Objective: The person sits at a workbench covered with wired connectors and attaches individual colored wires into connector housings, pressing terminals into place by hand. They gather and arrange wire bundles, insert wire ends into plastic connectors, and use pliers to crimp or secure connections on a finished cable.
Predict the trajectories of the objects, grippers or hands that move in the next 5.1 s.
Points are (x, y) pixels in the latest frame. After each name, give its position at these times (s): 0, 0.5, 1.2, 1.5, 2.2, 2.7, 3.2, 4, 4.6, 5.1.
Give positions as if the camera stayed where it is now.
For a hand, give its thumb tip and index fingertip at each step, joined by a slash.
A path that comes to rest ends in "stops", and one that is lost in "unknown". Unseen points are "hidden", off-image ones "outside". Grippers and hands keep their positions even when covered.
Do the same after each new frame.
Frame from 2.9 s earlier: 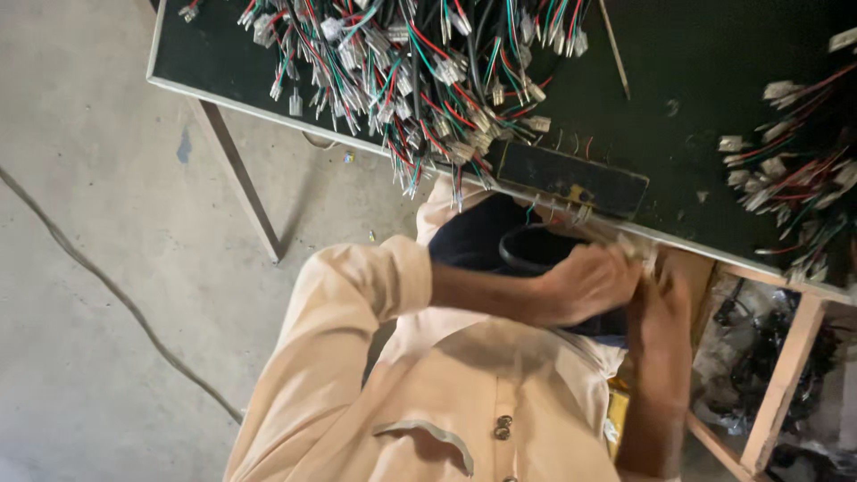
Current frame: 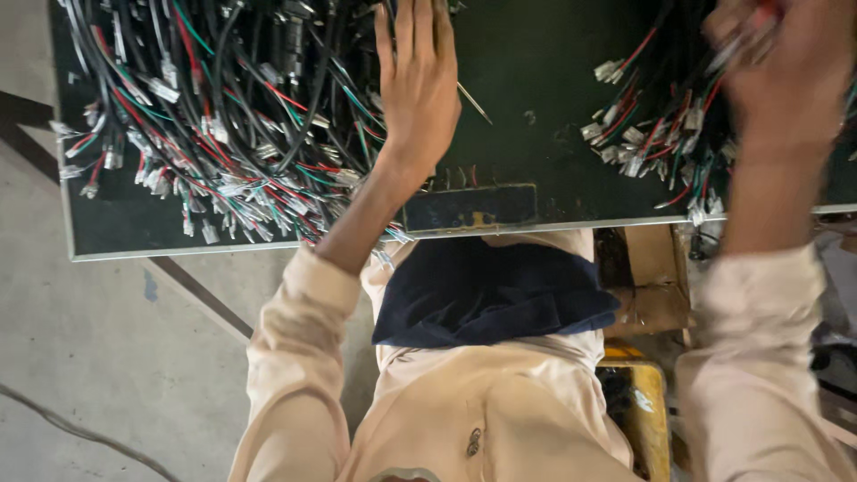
thin metal rod: (471, 100) (471, 100) (477, 111) (493, 133) (562, 126) (566, 171) (484, 185) (477, 188) stops
black switch cable with colored wires: (750, 33) (431, 179) (444, 249) (427, 257) (404, 262) (408, 257) (394, 259) (503, 276) (522, 316) (503, 291)
left hand: (441, 46)/outside (430, 129)/(471, 109) (443, 272)/(455, 237) (429, 280)/(438, 245) (408, 276)/(415, 242) (411, 272)/(419, 241) (395, 274)/(403, 241) (530, 342)/(503, 306) (551, 344)/(553, 321) (491, 284)/(511, 308)
right hand: outside/(739, 14) (537, 170)/(530, 165) (489, 144)/(487, 125) (501, 157)/(489, 132) (547, 131)/(569, 99) (558, 162)/(585, 146) (551, 194)/(552, 163) (555, 361)/(533, 336) (568, 349)/(559, 319) (525, 274)/(512, 266)

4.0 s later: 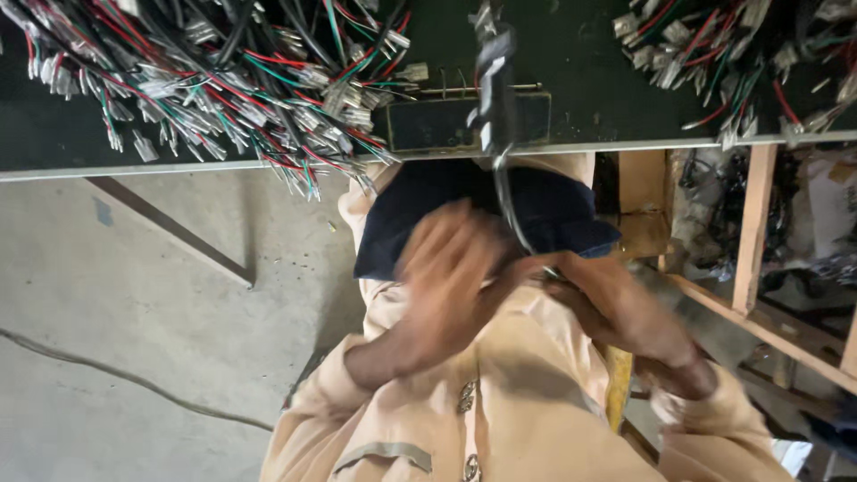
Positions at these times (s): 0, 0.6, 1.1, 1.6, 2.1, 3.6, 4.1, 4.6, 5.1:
black switch cable with colored wires: (506, 201) (524, 246) (500, 218) (493, 201) (504, 208) (475, 214) (490, 211) stops
left hand: (535, 276)/(510, 237) (553, 276)/(557, 252) (488, 210)/(507, 236) (486, 200)/(488, 200) (500, 207)/(494, 206) (468, 182)/(473, 186) (486, 174)/(486, 182) (487, 175)/(487, 184) (483, 165)/(479, 174)
right hand: (553, 293)/(533, 267) (571, 282)/(565, 250) (525, 199)/(511, 190) (534, 180)/(518, 183) (518, 188)/(504, 195) (500, 167)/(497, 197) (505, 155)/(499, 183) (502, 157)/(498, 183) (494, 176)/(490, 189)

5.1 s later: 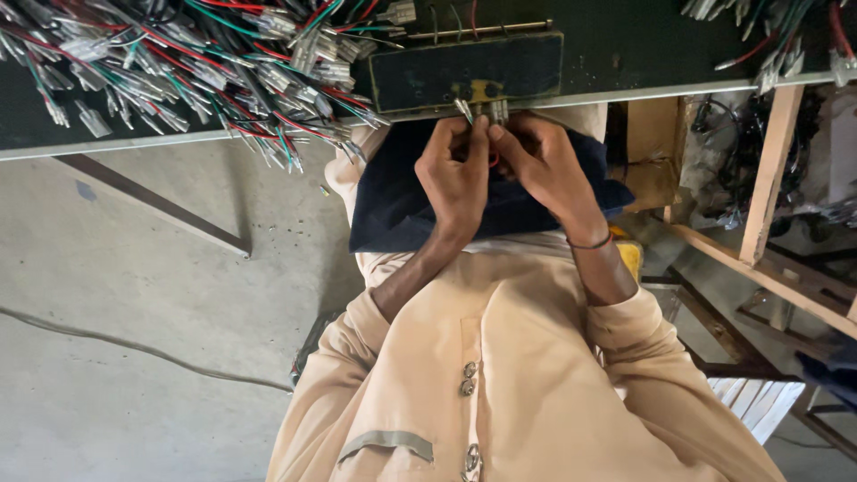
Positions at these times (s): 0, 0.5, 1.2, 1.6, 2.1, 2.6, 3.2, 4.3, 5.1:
black switch cable with colored wires: (490, 167) (475, 184) (471, 186) (462, 182) (459, 188) (458, 190) (456, 189) (457, 191) (471, 188)
left hand: (482, 118)/(478, 129) (464, 135)/(465, 149) (462, 132)/(458, 145) (454, 120)/(444, 137) (432, 131)/(428, 149) (436, 132)/(430, 153) (434, 117)/(436, 134) (437, 114)/(442, 132) (455, 143)/(471, 155)
right hand: (494, 131)/(490, 146) (477, 127)/(472, 129) (477, 129)/(471, 130) (476, 128)/(468, 131) (456, 134)/(453, 132) (458, 129)/(458, 124) (457, 128)/(453, 119) (502, 110)/(462, 133) (549, 191)/(548, 162)

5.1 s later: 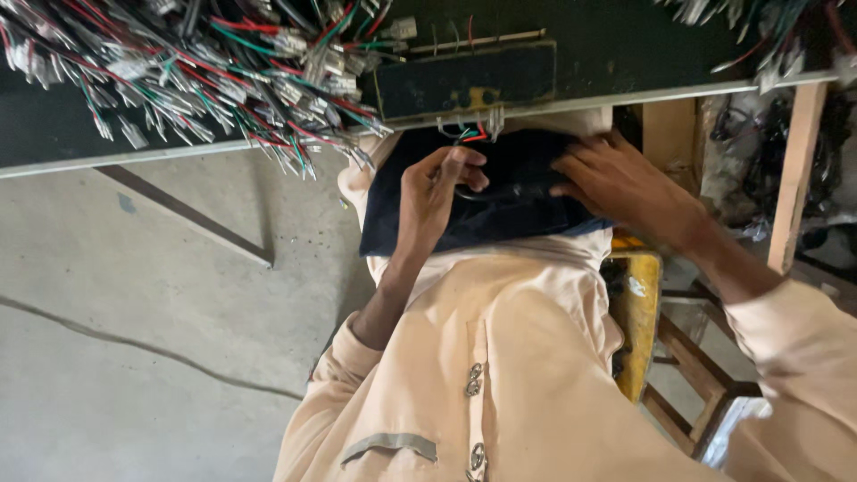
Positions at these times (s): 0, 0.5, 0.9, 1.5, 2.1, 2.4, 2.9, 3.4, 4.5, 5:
black switch cable with colored wires: (479, 194) (473, 198) (485, 196) (472, 194) (480, 184) (482, 183) (468, 177) (453, 179) outside outside
black-headed keys on a ring: hidden hidden (616, 157) (609, 202) (670, 121) (679, 135) (615, 171) (579, 108) hidden hidden
left hand: (462, 150)/(479, 162) (599, 226)/(600, 137) (605, 193)/(584, 166) (589, 229)/(585, 199) (578, 218)/(574, 176) (575, 214)/(568, 170) (567, 205)/(556, 169) (542, 182)/(547, 135) (516, 218)/(524, 201) (512, 213)/(519, 199)
right hand: (557, 196)/(556, 168) (598, 161)/(598, 158) (624, 166)/(620, 140) (623, 222)/(622, 197) (635, 145)/(630, 139) (643, 134)/(643, 133) (597, 167)/(596, 155) (574, 122)/(577, 86) outside unknown

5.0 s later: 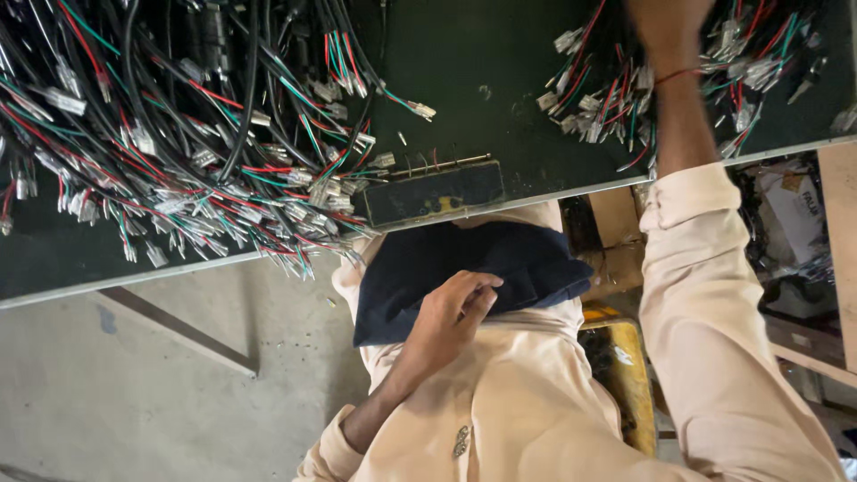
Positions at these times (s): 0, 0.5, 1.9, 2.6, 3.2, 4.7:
black switch cable with colored wires: hidden (629, 67) (473, 272) (480, 290) (474, 288) (446, 286)
left hand: (490, 297)/(494, 285) (464, 274)/(451, 252) (461, 255)/(481, 257) (472, 276)/(483, 277) (478, 282)/(467, 270) (435, 263)/(436, 260)

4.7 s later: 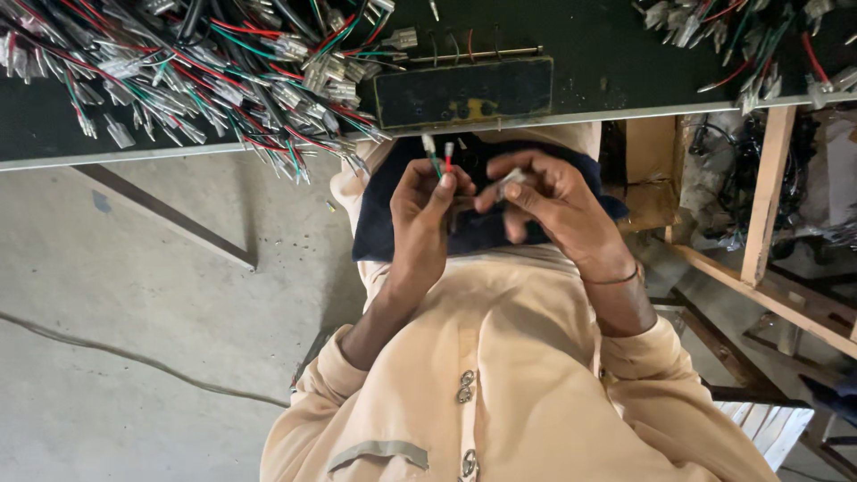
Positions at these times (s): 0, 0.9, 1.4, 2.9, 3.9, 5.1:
black switch cable with colored wires: (458, 204) (484, 192) (493, 179) (476, 197) (464, 202) (469, 202)
left hand: (448, 175)/(450, 172) (484, 144)/(488, 152) (486, 145)/(485, 156) (462, 147)/(460, 159) (441, 154)/(437, 171) (445, 149)/(434, 169)
right hand: (507, 183)/(493, 171) (513, 124)/(501, 137) (511, 131)/(496, 148) (482, 141)/(477, 144) (459, 144)/(457, 145) (466, 146)/(463, 153)

